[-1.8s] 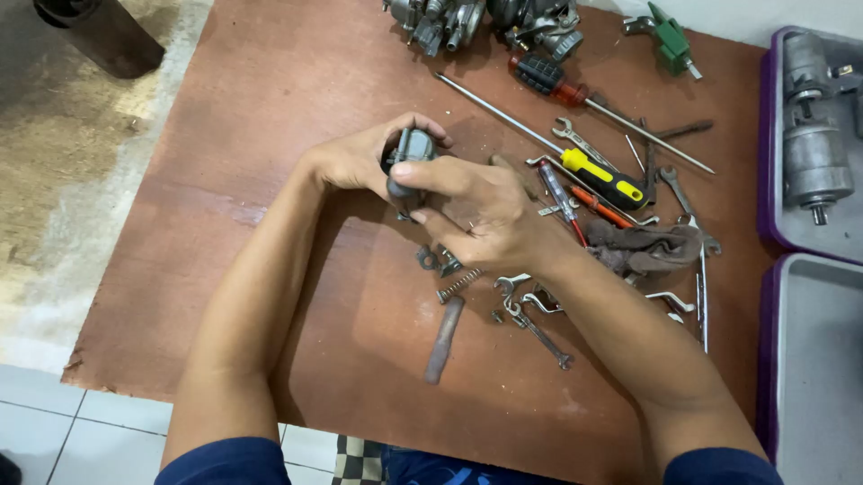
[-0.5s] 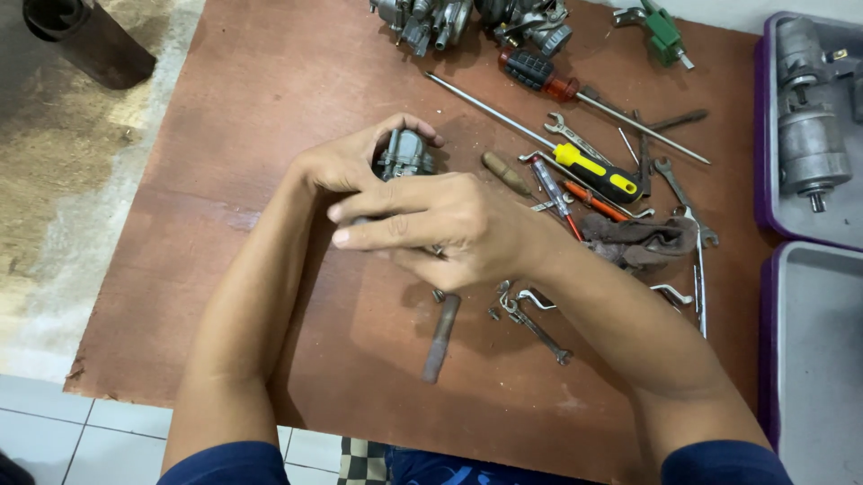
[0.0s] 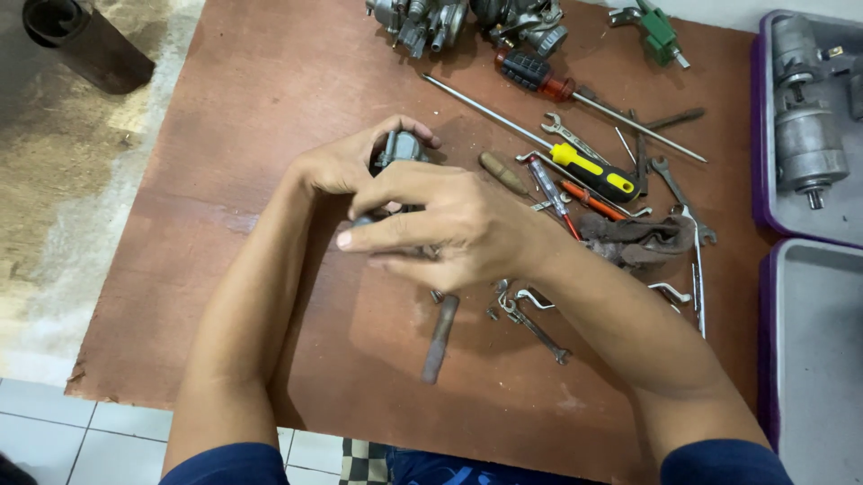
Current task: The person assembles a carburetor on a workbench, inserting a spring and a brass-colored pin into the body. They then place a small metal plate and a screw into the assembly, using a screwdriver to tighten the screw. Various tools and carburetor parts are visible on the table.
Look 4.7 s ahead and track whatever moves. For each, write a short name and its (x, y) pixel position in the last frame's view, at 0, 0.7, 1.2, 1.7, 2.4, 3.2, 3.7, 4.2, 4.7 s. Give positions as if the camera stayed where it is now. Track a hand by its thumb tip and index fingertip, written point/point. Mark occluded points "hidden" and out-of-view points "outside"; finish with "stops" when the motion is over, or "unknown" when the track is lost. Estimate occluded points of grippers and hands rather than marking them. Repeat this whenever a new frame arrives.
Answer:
right hand: (379, 260)/(349, 245) (393, 256)/(342, 247) (386, 264)/(339, 250) (369, 269)/(348, 248) (400, 249)/(347, 240) (372, 267)/(351, 244) (374, 267)/(350, 252) (399, 253)/(350, 248) (400, 258)/(348, 245)

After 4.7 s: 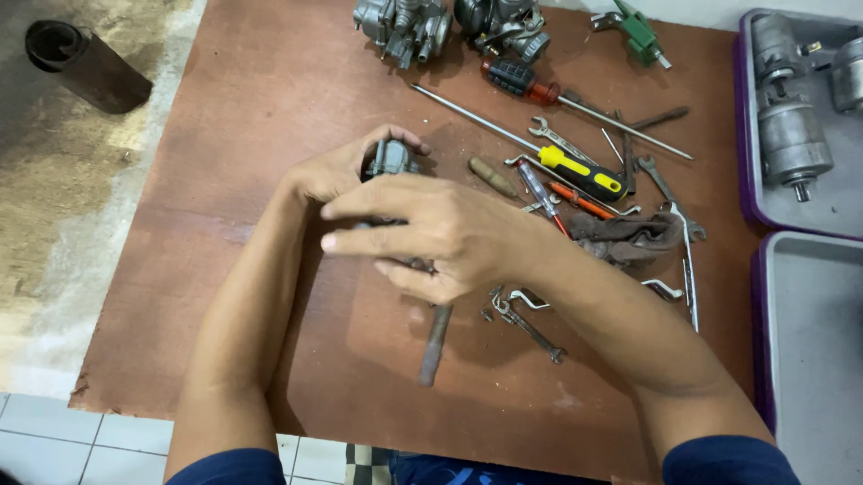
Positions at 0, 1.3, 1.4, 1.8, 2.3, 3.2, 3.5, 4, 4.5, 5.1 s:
small grey carburetor body: (390, 162) (391, 165) (390, 163) (390, 163) (390, 160) (385, 162) (395, 179) stops
stubby dark-handled screwdriver: hidden (343, 244) (372, 239) (370, 247) (369, 248) (367, 251) (457, 218) hidden hidden (508, 209)
left hand: (376, 221)/(420, 145) (382, 221)/(422, 144) (381, 220)/(421, 144) (383, 217)/(420, 143) (381, 217)/(421, 144) (389, 216)/(416, 140) (391, 216)/(419, 141) (390, 214)/(419, 139) (390, 176)/(416, 134) (357, 103)/(427, 141)
right hand: (387, 259)/(334, 247) (376, 269)/(342, 265) (364, 272)/(341, 259) (364, 280)/(337, 272) (365, 275)/(348, 256) (372, 262)/(348, 235) (458, 226)/(437, 209) (490, 213)/(485, 196) (490, 224)/(478, 197) (438, 299)/(447, 298)

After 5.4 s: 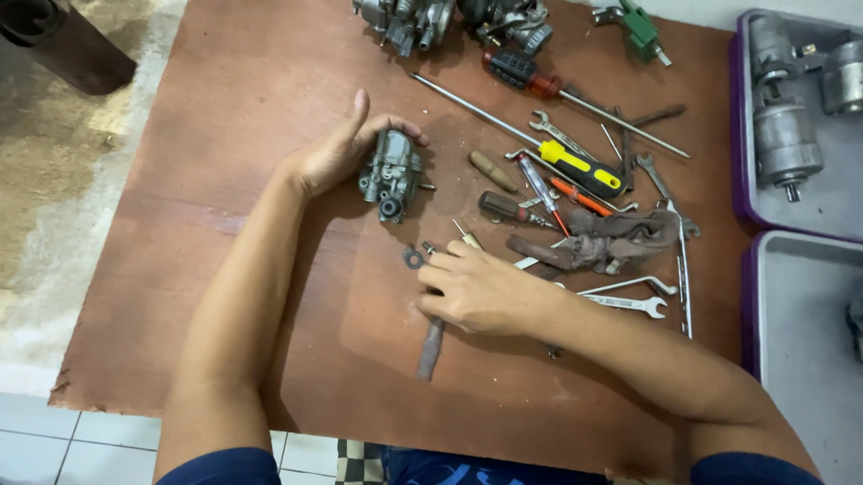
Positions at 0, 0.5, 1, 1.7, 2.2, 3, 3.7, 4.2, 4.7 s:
small grey carburetor body: (391, 175) (393, 174) (391, 178) (390, 179) (394, 180) (395, 183) (391, 193) (389, 195) (390, 165)
stubby dark-handled screwdriver: (507, 209) (507, 209) hidden hidden hidden (471, 155) (365, 164) (359, 179) (349, 204)
tiny metal screw: hidden (429, 265) (402, 204) (374, 204) hidden hidden hidden hidden hidden
left hand: (354, 94)/(424, 135) (359, 88)/(424, 130) (364, 95)/(422, 130) (370, 102)/(419, 133) (366, 99)/(421, 137) (366, 99)/(421, 138) (370, 109)/(418, 140) (369, 102)/(417, 133) (371, 101)/(419, 133)
right hand: (432, 309)/(431, 301) (437, 266)/(436, 261) (416, 201)/(406, 204) (385, 195)/(376, 204) (451, 169)/(434, 161) (475, 170)/(447, 135) (377, 180)/(347, 148) (373, 195)/(339, 166) (366, 217)/(327, 190)

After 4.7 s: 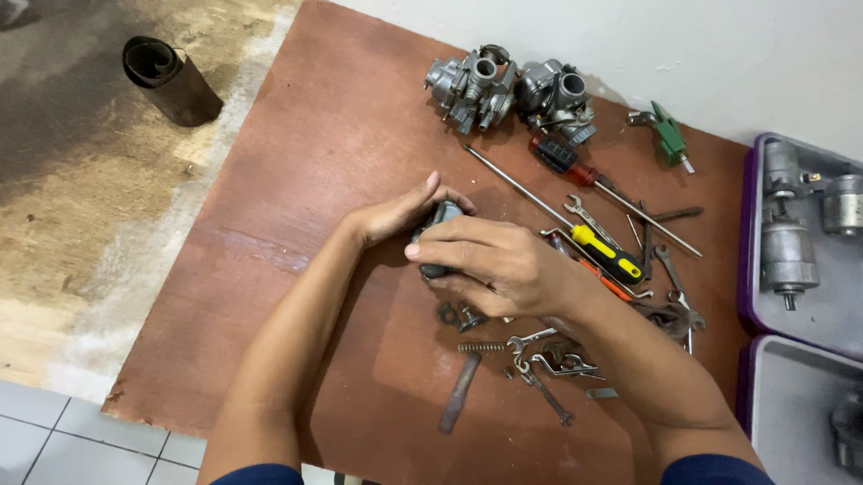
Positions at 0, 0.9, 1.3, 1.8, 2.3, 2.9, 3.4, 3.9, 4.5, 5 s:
small grey carburetor body: (440, 222) (445, 217) (443, 214) (443, 215) (436, 246) (431, 251) (431, 233) (433, 239) (436, 243) (440, 235)
stubby dark-handled screwdriver: (434, 267) (420, 264) (419, 261) (437, 258) (426, 252) (424, 263) (445, 258) (457, 275) (478, 298) (521, 294)
left hand: (436, 167)/(468, 196) (438, 177)/(473, 204) (432, 168)/(464, 196) (440, 182)/(472, 209) (440, 173)/(469, 201) (436, 180)/(470, 207) (433, 172)/(466, 199) (453, 211)/(470, 213) (449, 198)/(448, 218) (434, 207)/(433, 199)
right hand: (440, 278)/(413, 250) (416, 298)/(385, 290) (422, 289)/(395, 277) (427, 299)/(402, 279) (417, 285)/(394, 270) (420, 299)/(385, 282) (422, 287)/(393, 272) (439, 299)/(418, 283) (466, 324)/(446, 302) (514, 317)/(494, 300)

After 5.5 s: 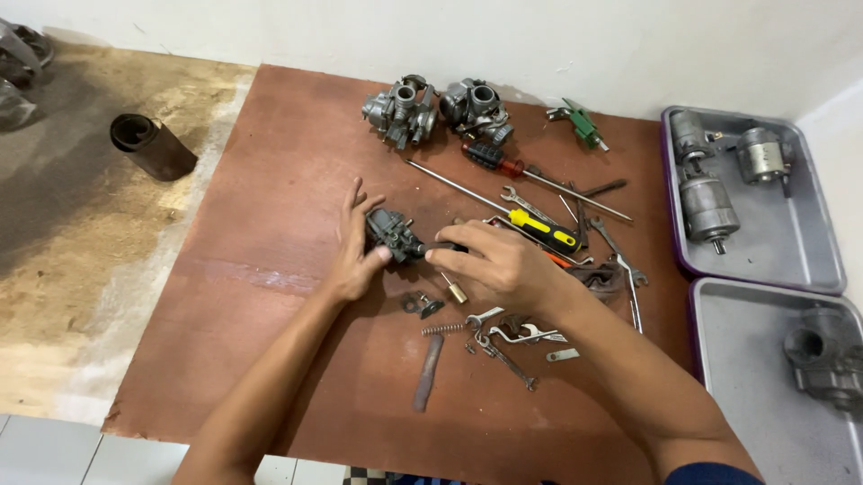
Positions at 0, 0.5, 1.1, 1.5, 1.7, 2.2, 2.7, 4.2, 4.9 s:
stubby dark-handled screwdriver: (448, 248) (445, 247) (442, 250) (432, 245) (429, 244) (428, 243) hidden (432, 239) hidden
left hand: (395, 250)/(386, 197) (415, 271)/(403, 241) (417, 263)/(404, 245) stops
right hand: (444, 260)/(428, 254) (441, 260)/(427, 254) (437, 267)/(415, 254) (425, 268)/(393, 239) (418, 266)/(394, 243) (425, 264)/(401, 244) (430, 264)/(395, 242) (427, 269)/(409, 248) (428, 266)/(405, 241)

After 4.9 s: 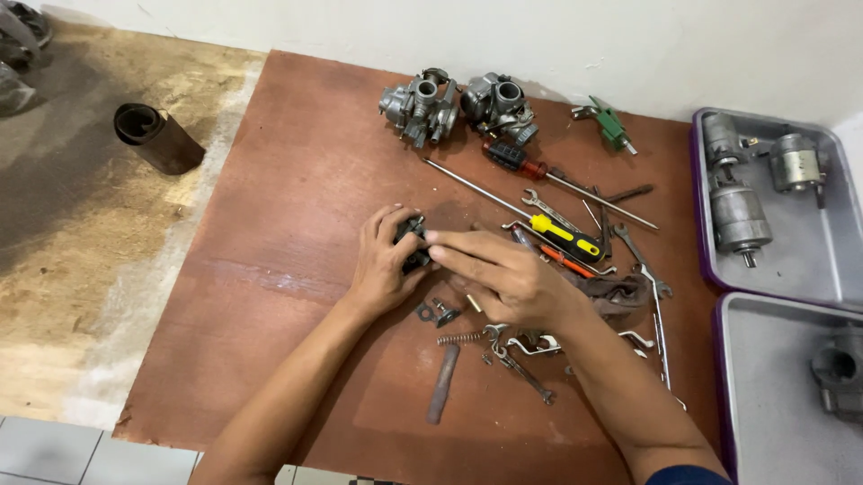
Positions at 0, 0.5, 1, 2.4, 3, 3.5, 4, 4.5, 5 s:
stubby dark-handled screwdriver: hidden hidden (459, 248) hidden hidden hidden (452, 264) (451, 250) (457, 253)

